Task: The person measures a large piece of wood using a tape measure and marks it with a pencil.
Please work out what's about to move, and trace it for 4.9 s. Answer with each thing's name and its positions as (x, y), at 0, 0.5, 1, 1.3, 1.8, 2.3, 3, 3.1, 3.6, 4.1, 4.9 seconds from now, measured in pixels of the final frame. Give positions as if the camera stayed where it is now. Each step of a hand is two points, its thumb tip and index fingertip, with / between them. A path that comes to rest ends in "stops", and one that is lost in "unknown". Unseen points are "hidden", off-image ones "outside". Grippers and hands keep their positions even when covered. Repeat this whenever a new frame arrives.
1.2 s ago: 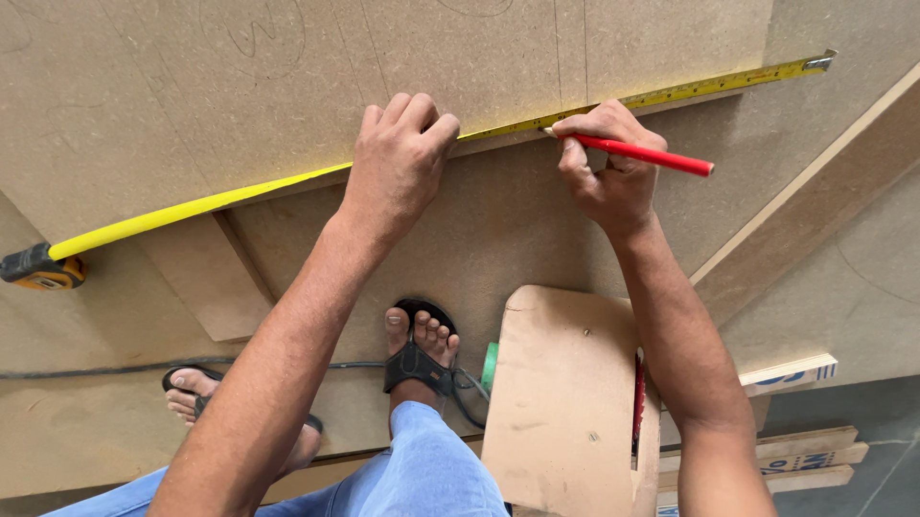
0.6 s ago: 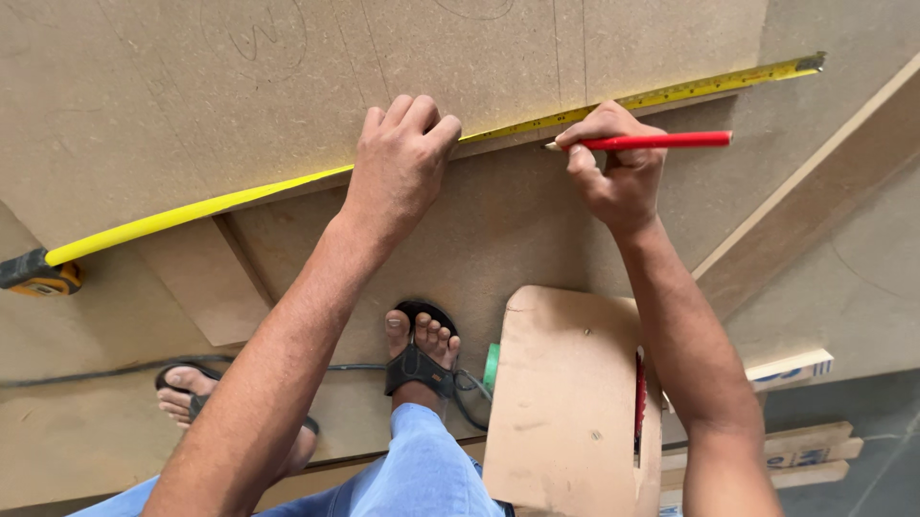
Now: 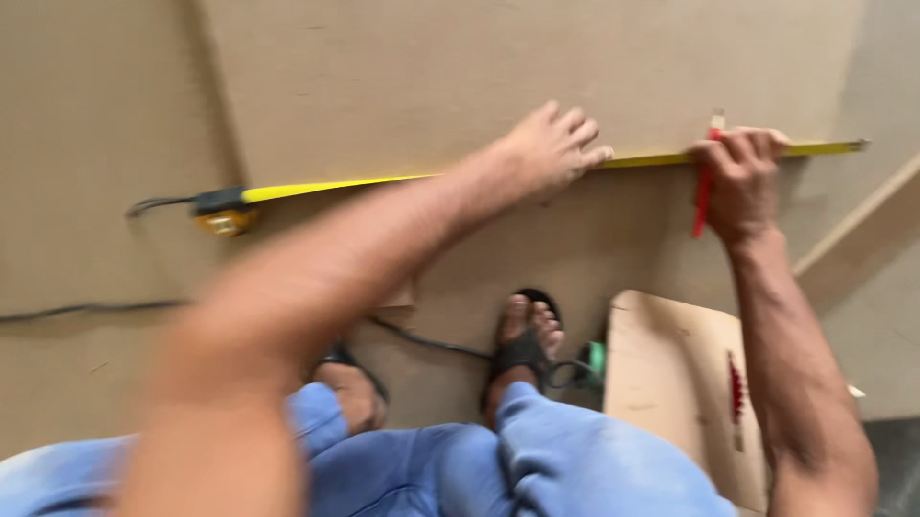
yellow tape measure: (517, 169) (513, 150) (403, 11) outside outside outside outside outside outside outside outside
red pencil: (707, 175) (686, 137) (586, 12) outside outside outside outside outside outside outside outside
left hand: (556, 176)/(586, 141) (306, 237)/(262, 190) (134, 95)/(102, 31) (141, 22)/outside (140, 0)/outside outside outside outside outside outside outside
right hand: (701, 163)/(696, 163) (683, 133)/(680, 136) outside outside outside outside outside outside outside outside outside

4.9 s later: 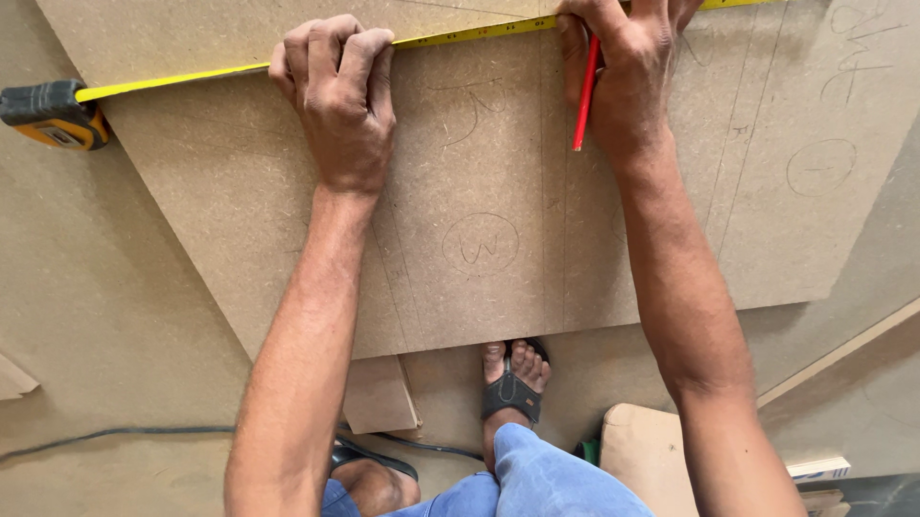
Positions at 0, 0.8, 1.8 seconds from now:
red pencil: (589, 78) (630, 77) (620, 53)
right hand: (559, 12)/(565, 10) outside (554, 35)/(539, 28)

